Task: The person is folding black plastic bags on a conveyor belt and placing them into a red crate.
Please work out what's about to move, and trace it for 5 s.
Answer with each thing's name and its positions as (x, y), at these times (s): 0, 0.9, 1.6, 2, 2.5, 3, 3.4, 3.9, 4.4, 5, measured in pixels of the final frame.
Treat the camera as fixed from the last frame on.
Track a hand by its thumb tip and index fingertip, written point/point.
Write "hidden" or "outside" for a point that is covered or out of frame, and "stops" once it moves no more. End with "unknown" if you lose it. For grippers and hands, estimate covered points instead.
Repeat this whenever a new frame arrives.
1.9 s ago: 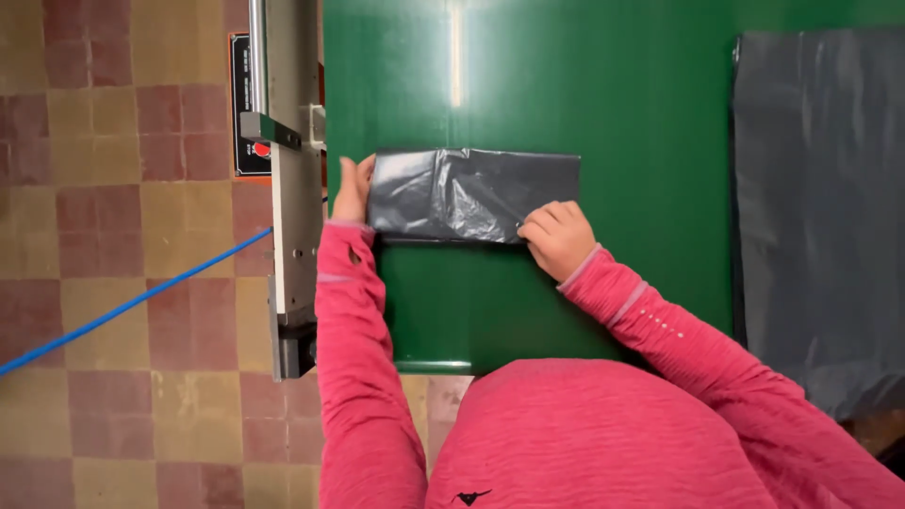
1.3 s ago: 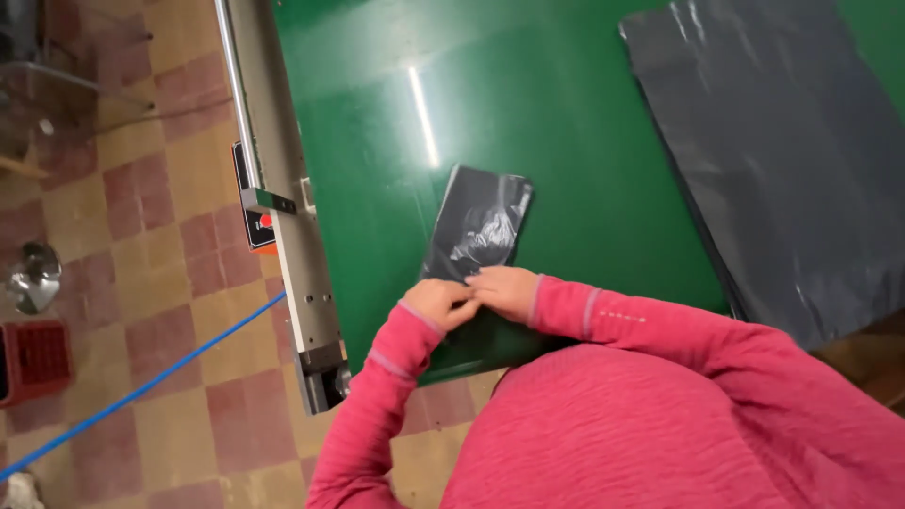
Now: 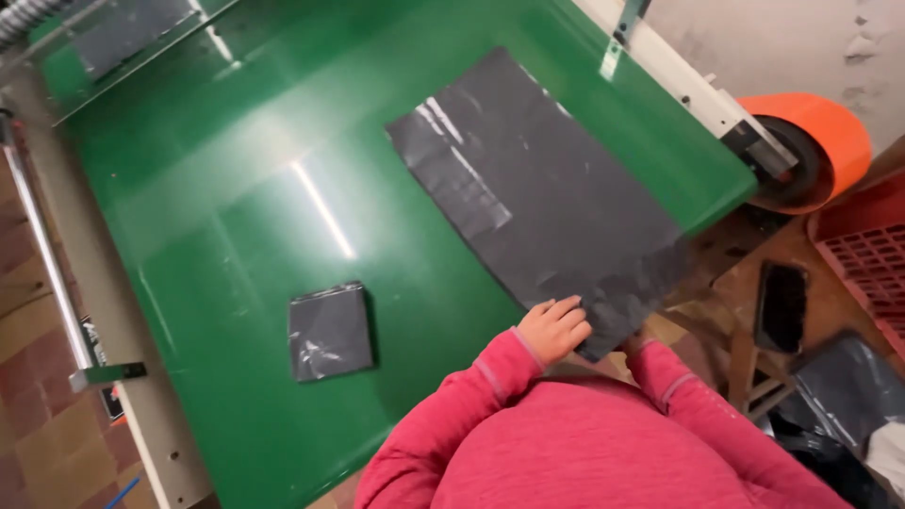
black plastic bag: (331, 332) (331, 332) (331, 332) (331, 332) (331, 332) (331, 332) (331, 332) (356, 316) (416, 305) (881, 419)
black plastic bag: (537, 198) (520, 174) (531, 186) (540, 183) (553, 204) (582, 196) (448, 272) (382, 289) (411, 297) (883, 415)
left hand: (575, 333)/(586, 321) (422, 141)/(411, 144) (414, 188)/(453, 172) (511, 240)/(505, 219) (507, 203)/(523, 230) (532, 194)/(523, 193) (390, 303)/(376, 299) (335, 305)/(303, 303) (422, 322)/(412, 312) (691, 455)/(693, 431)
right hand: (644, 349)/(634, 338) (526, 77)/(522, 36) (597, 168)/(591, 161) (589, 207)/(574, 192) (573, 253)/(557, 243) (604, 210)/(604, 214) (460, 287)/(467, 254) (381, 307)/(391, 264) (442, 306)/(440, 258) outside

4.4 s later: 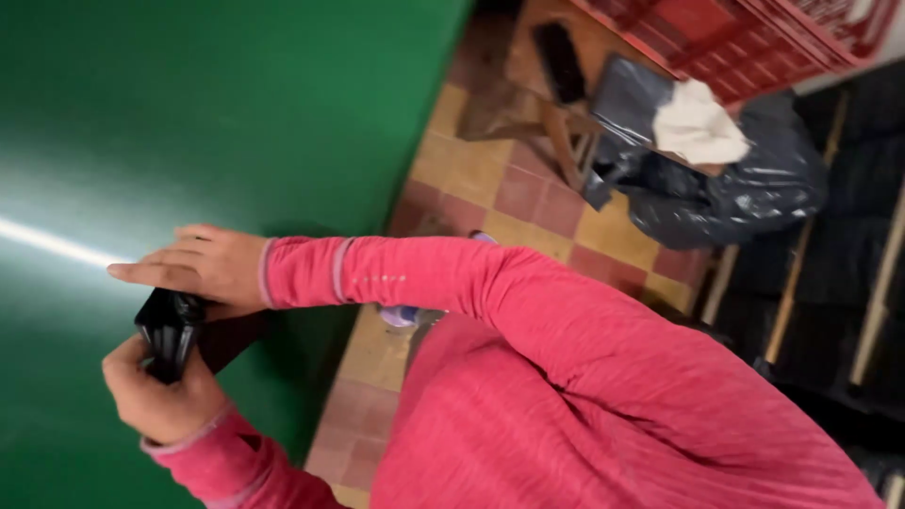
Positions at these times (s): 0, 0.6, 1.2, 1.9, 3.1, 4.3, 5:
black plastic bag: (170, 332) (621, 116) (609, 118) hidden hidden hidden hidden
black plastic bag: (175, 325) (623, 111) (608, 116) hidden hidden hidden hidden
left hand: (191, 342)/(162, 345) (501, 250)/(488, 230) (488, 291)/(466, 276) (418, 451)/(369, 465) outside outside outside
right hand: (206, 308)/(138, 266) (644, 124)/(648, 110) (627, 130)/(658, 106) (427, 408)/(389, 389) (446, 463)/(438, 458) outside outside

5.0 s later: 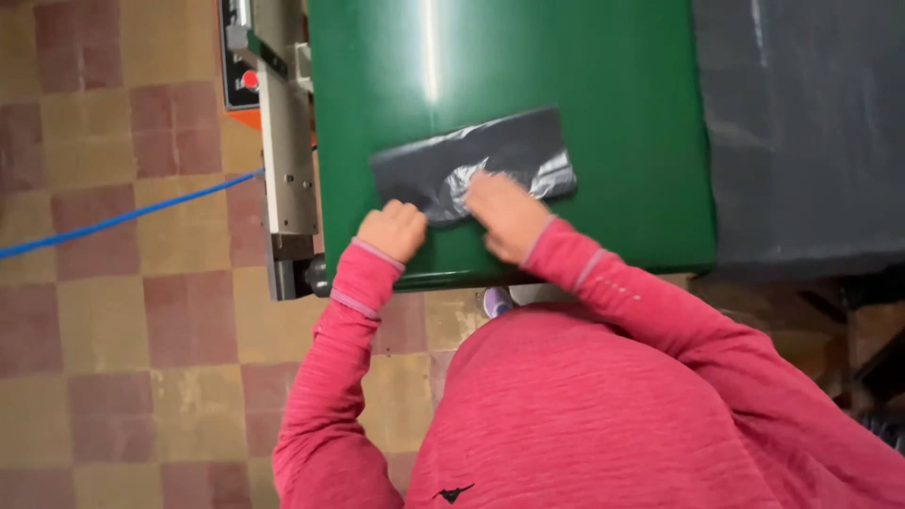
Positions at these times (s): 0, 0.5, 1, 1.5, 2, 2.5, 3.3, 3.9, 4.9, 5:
black plastic bag: (474, 167) (518, 160) (530, 161) (530, 161) (530, 161) (530, 161) (530, 161) (530, 161) (530, 161) (585, 139)
black plastic bag: (803, 127) (803, 127) (803, 127) (895, 52) outside outside outside outside (679, 113) (616, 117)
left hand: (424, 230)/(417, 230) (470, 143)/(461, 157) (655, 226)/(681, 196) (778, 231)/(823, 215) outside outside (772, 79)/(791, 40) (825, 10)/(801, 58) (644, 96)/(607, 92) (577, 94)/(544, 98)
right hand: (491, 234)/(469, 201) (546, 172)/(535, 164) (682, 263)/(674, 247) (892, 232)/(895, 213) outside outside outside (828, 120)/(822, 97) (674, 134)/(694, 93) (623, 137)/(640, 97)

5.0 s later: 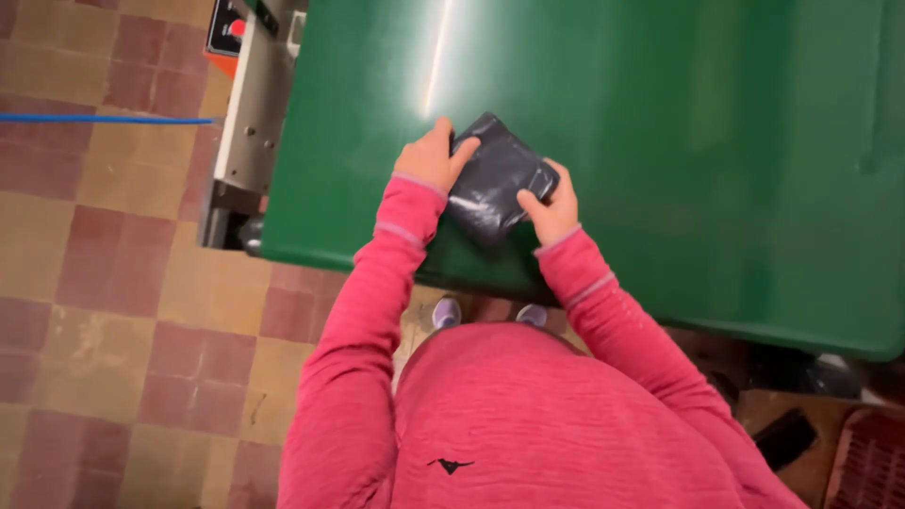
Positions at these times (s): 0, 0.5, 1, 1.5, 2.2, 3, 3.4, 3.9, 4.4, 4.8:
black plastic bag: (484, 187) (486, 169) (664, 251) (837, 472) (845, 508) hidden hidden hidden hidden hidden
black plastic bag: (498, 174) (489, 158) (719, 266) (855, 477) (845, 506) hidden hidden hidden hidden hidden
black plastic bag: hidden hidden hidden hidden hidden outside (282, 117) (267, 155) (294, 162) (297, 139)
left hand: (480, 141)/(450, 138) (477, 143)/(447, 127) (653, 251)/(664, 226) (679, 356)/(699, 332) (578, 346)/(576, 319) (349, 315)/(334, 272) (236, 284)/(219, 238) (159, 159)/(156, 152) (193, 83)/(168, 67) (179, 79)/(249, 98)
right hand: (525, 191)/(546, 156) (516, 161)/(535, 131) (631, 250)/(656, 221) (829, 492)/(847, 492) (684, 346)/(723, 328) (400, 298)/(407, 238) (349, 293)/(335, 247) (347, 159)/(348, 155) (329, 85)/(336, 58) (326, 91)/(325, 71)

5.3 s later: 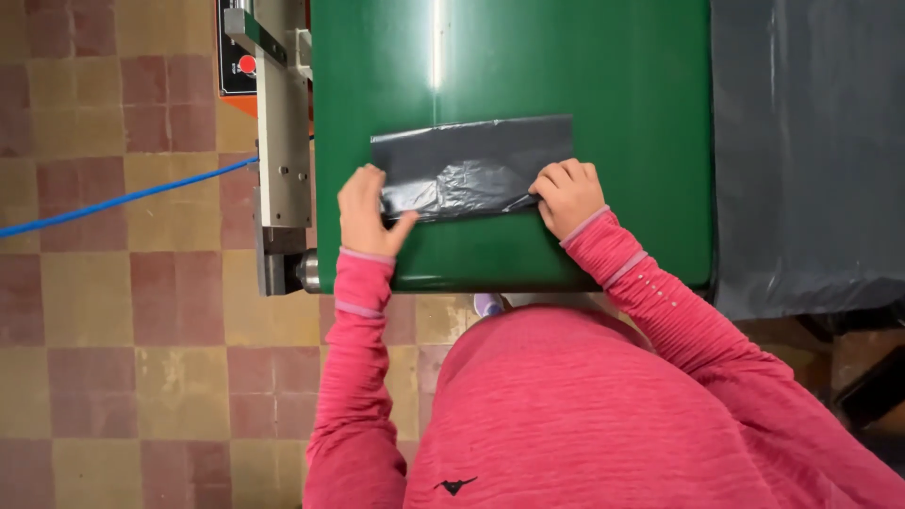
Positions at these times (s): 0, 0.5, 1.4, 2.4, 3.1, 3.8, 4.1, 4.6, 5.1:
black plastic bag: (474, 168) (508, 202) (452, 159) (452, 159) (452, 159) (452, 159) (452, 159) (452, 159) (479, 136)
black plastic bag: (809, 153) (809, 153) (795, 114) outside outside (877, 30) (852, 36) (794, 77) (453, 132)
left hand: (409, 207)/(382, 173) (480, 205)/(482, 216) (728, 278)/(766, 263) outside outside (796, 58)/(769, 90) (805, 8)/(755, 31) (733, 93)/(724, 80) (430, 119)/(411, 103)
right hand: (545, 199)/(536, 190) (514, 256)/(508, 246) (727, 277)/(726, 260) outside (902, 7)/outside (775, 144)/(765, 120) (828, 97)/(812, 85) (778, 113)/(800, 75) (495, 135)/(508, 98)

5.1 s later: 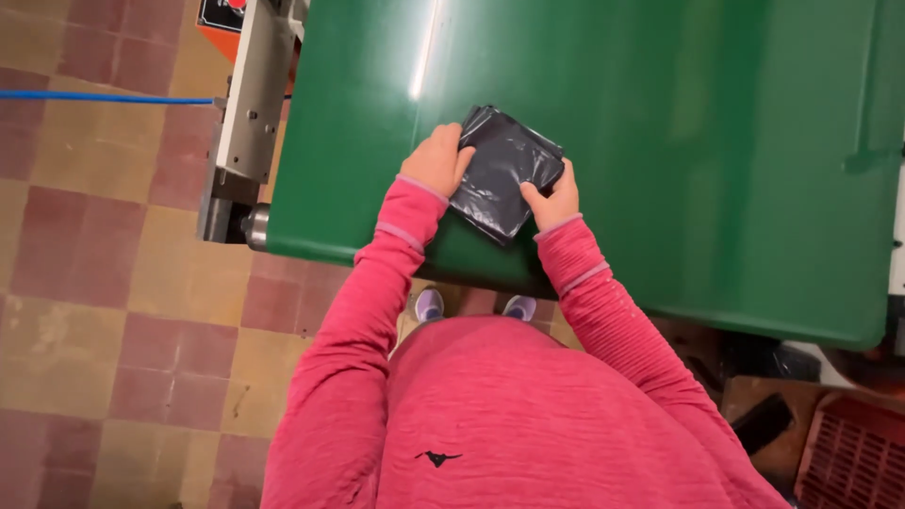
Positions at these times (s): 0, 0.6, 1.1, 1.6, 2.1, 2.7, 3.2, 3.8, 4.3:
black plastic bag: (495, 180) (504, 200) (756, 453) (754, 474) outside hidden hidden hidden hidden
black plastic bag: (503, 170) (546, 194) (783, 463) (767, 479) outside hidden hidden hidden hidden
black plastic bag: hidden hidden hidden hidden hidden outside outside (209, 163) (312, 162)
left hand: (471, 150)/(457, 129) (517, 181)/(509, 166) (733, 371)/(766, 353) (717, 387)/(745, 374) (647, 387)/(660, 363) (457, 373)/(446, 329) (386, 339)/(372, 271) (215, 314)/(225, 290) (247, 69)/(242, 62)
right hand: (523, 184)/(543, 155) (529, 199)/(581, 141) (801, 483)/(801, 485) outside (795, 420)/(839, 422) (486, 346)/(506, 302) (432, 326)/(449, 265) (386, 322)/(373, 305) (417, 119)/(431, 117)

